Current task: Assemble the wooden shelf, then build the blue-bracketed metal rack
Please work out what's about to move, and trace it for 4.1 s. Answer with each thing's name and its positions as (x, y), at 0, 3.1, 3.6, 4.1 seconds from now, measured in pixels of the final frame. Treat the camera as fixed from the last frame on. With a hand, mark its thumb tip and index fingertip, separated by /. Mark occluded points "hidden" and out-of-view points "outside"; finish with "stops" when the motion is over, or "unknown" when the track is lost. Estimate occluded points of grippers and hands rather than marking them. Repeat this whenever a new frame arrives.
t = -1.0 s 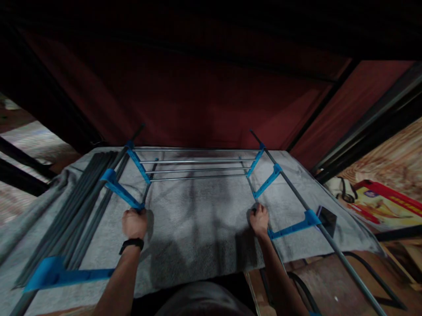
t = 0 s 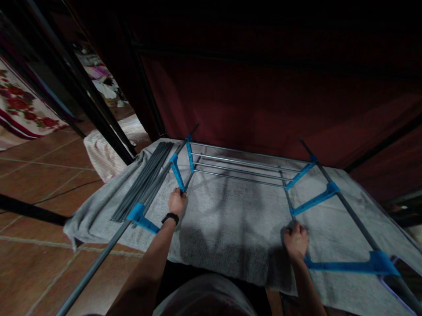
gray metal rod: hidden (202, 136) (228, 151) (228, 166)
left hand: (183, 194)/(184, 194) (164, 143)/(163, 143) (227, 154)/(225, 155) (234, 173)/(236, 172)
right hand: (288, 230)/(296, 223) (271, 231)/(271, 221) stops

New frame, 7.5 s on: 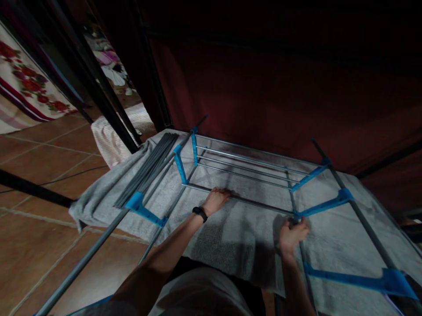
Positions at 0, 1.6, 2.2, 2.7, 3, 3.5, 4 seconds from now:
right hand: (284, 220)/(297, 212) (244, 205)/(236, 198) stops

